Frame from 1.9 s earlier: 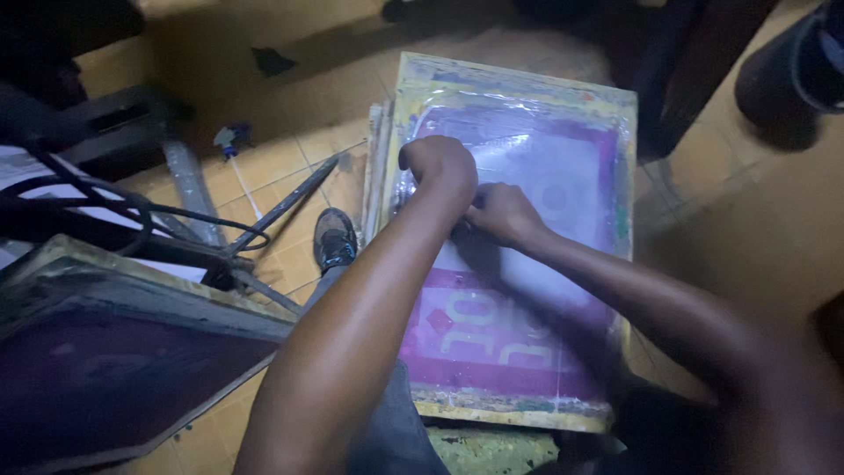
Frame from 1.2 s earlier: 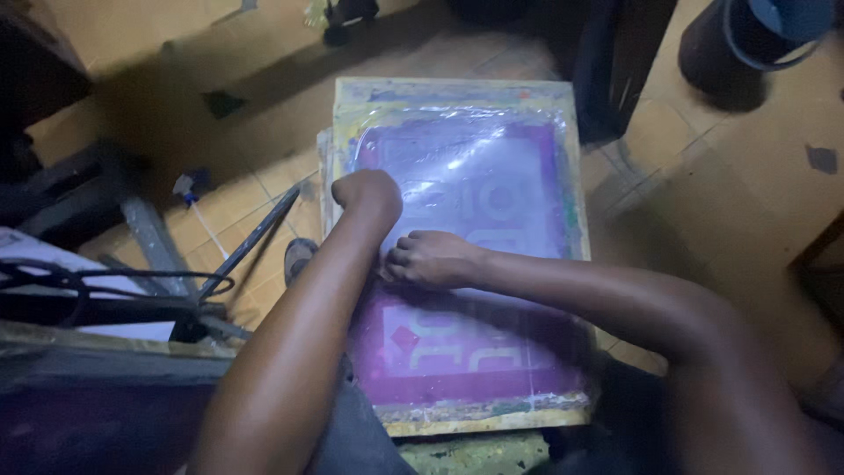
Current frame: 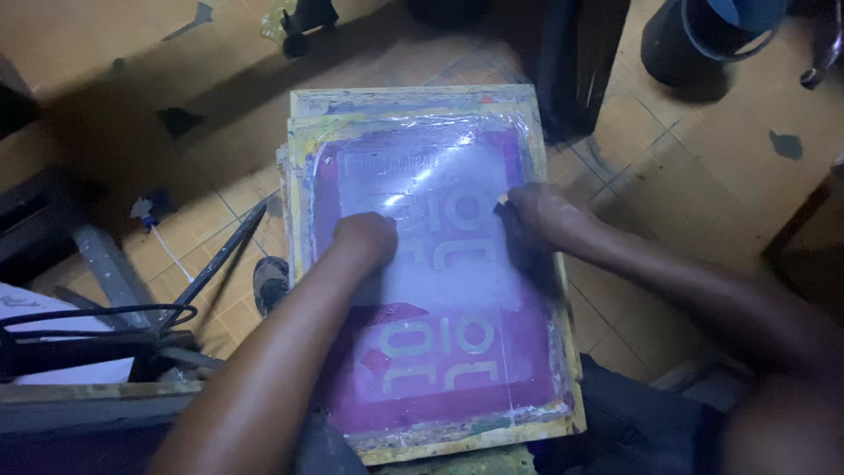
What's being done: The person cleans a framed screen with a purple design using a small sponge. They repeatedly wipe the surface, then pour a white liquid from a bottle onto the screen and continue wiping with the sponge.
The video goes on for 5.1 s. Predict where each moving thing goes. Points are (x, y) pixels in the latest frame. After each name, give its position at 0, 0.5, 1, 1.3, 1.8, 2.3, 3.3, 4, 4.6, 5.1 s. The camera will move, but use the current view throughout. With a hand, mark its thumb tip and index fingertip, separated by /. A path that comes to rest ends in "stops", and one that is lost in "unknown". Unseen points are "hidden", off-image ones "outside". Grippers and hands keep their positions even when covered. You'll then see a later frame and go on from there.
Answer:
small printed scraper card: (504, 199) (441, 164) (349, 162) (349, 213) (427, 173) (513, 142) (466, 126) (309, 167) (381, 166) (484, 135)
left hand: (382, 242)/(384, 239) (463, 310)/(458, 304) (461, 324)/(462, 315) (468, 320)/(465, 311) (464, 324)/(460, 312) (462, 322)/(460, 314) (462, 327)/(461, 313) (462, 320)/(462, 306) (459, 327)/(460, 308) (454, 323)/(453, 320)
right hand: (508, 217)/(514, 212) (439, 171)/(447, 163) (353, 175)/(365, 174) (358, 228)/(354, 222) (447, 191)/(436, 195) (524, 162)/(511, 164) (461, 134)/(474, 144) (324, 178)/(328, 184) (390, 198)/(392, 203) (491, 161)/(483, 162)

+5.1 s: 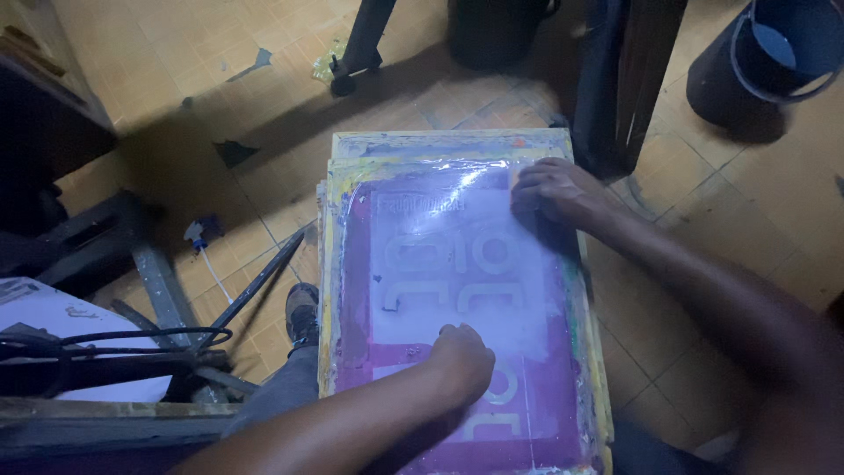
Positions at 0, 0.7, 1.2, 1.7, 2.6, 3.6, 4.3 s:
small printed scraper card: (516, 181) (481, 189) (388, 175) (353, 251) (373, 471) (540, 404) (526, 423)
left hand: (476, 370)/(476, 365) (478, 370)/(482, 349) (484, 376)/(487, 359) (479, 330)/(478, 332) (404, 312)/(411, 306) (458, 339)/(460, 326) (451, 351)/(460, 336)
right hand: (521, 206)/(513, 206) (473, 194)/(492, 203) (385, 179)/(403, 191) (374, 269)/(357, 255) outside (539, 422)/(548, 413) (523, 448)/(533, 457)

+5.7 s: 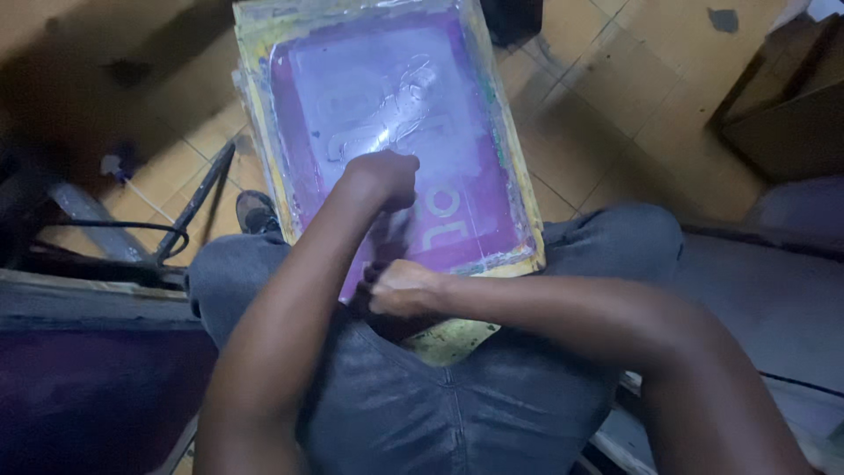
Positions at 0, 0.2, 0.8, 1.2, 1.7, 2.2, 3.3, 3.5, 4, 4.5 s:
small printed scraper card: hidden hidden hidden (432, 241) (425, 218) (418, 192) (445, 136) (431, 108) (496, 118) (512, 210)
left hand: (402, 193)/(407, 175) (404, 195)/(406, 174) (410, 200)/(414, 178) (409, 195)/(415, 181) (400, 201)/(409, 181) (389, 194)/(393, 174) (346, 164)/(346, 159) (352, 161)/(355, 153) (418, 154)/(420, 141) (505, 167)/(505, 154)
right hand: (386, 297)/(395, 298) (397, 289)/(410, 292) (500, 263)/(510, 258) (426, 256)/(437, 247) (392, 258)/(391, 255) (440, 208)/(441, 211) (443, 146)/(457, 143) (419, 120)/(437, 119) (488, 132)/(497, 133) (520, 224)/(519, 216)

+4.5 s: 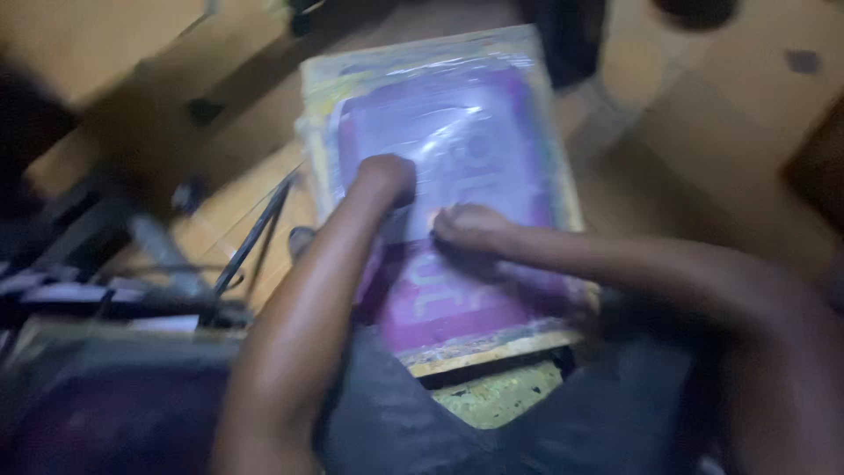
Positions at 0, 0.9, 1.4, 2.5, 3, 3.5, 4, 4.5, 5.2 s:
small printed scraper card: (435, 220) (638, 211) (617, 261) (636, 267) (643, 255) (679, 230) (771, 84) (445, 4) (321, 138)
white plastic bottle: hidden (624, 253) (580, 245) (540, 263) (541, 270) (657, 250) (687, 161) (441, 149) (282, 204)
left hand: (408, 190)/(406, 179) (513, 237)/(516, 237) (605, 261)/(584, 257) (565, 259)/(557, 245) (562, 271)/(556, 255) (646, 271)/(647, 231) (690, 210)/(672, 90) (468, 184)/(400, 91) (309, 231)/(283, 171)
right hand: (448, 228)/(444, 223) (641, 224)/(644, 211) (612, 274)/(620, 265) (639, 275)/(646, 266) (644, 263)/(653, 256) (680, 246)/(696, 245) (768, 114)/(809, 110) (461, 33)/(482, 16) (339, 129)/(325, 130)

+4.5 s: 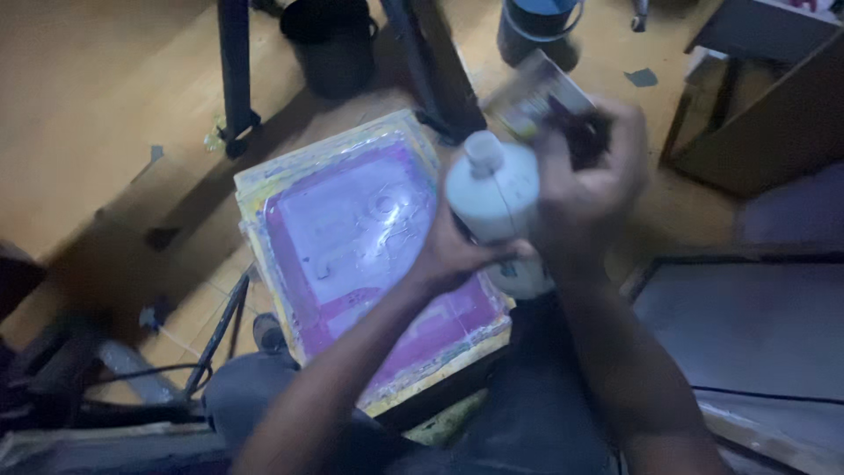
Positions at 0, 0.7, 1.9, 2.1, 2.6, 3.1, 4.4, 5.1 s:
small printed scraper card: (538, 98) (382, 175) (377, 202) stops
white plastic bottle: (501, 211) (332, 225) (301, 268) (299, 268) (304, 267) (337, 256) (352, 262) (354, 262)
left hand: (521, 247)/(473, 153) (351, 254)/(340, 196) (323, 288)/(320, 243) (320, 289)/(320, 245) (323, 289)/(325, 248) (356, 279)/(357, 232) (371, 275)/(365, 240) (371, 273)/(367, 238)
right hand: (547, 123)/(569, 113) (400, 170)/(387, 168) (389, 198)/(383, 201) stops

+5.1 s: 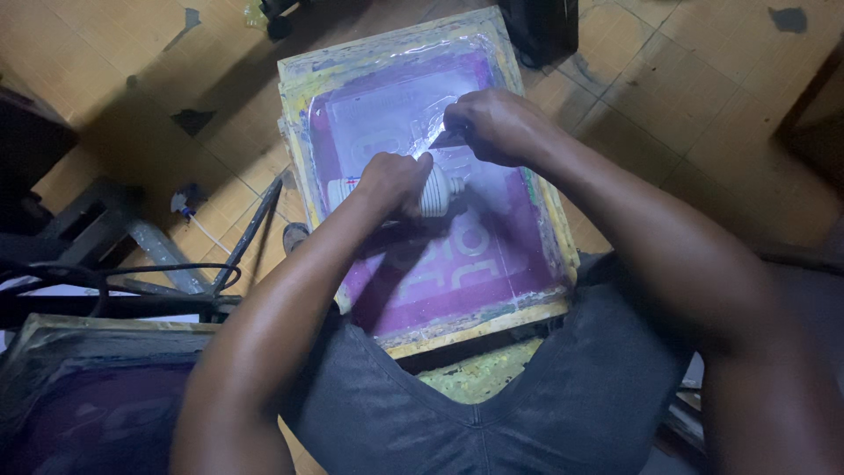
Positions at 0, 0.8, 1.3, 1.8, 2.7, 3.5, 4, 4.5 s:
small printed scraper card: (448, 136) (449, 138) (449, 139) (450, 139) (473, 98) (585, 117) outside (771, 295)
white plastic bottle: (398, 195) (398, 194) (398, 194) (400, 196) (434, 225) (564, 259) outside (838, 413)
left hand: (415, 210)/(417, 170) (414, 201)/(421, 169) (415, 206)/(420, 171) (418, 212)/(421, 171) (487, 245)/(470, 171) (597, 303)/(573, 188) outside outside
right hand: (466, 129)/(454, 133) (470, 133)/(454, 134) (468, 133)/(458, 137) (471, 132)/(457, 137) (494, 96)/(484, 90) (601, 134)/(609, 112) outside (753, 313)/(776, 305)

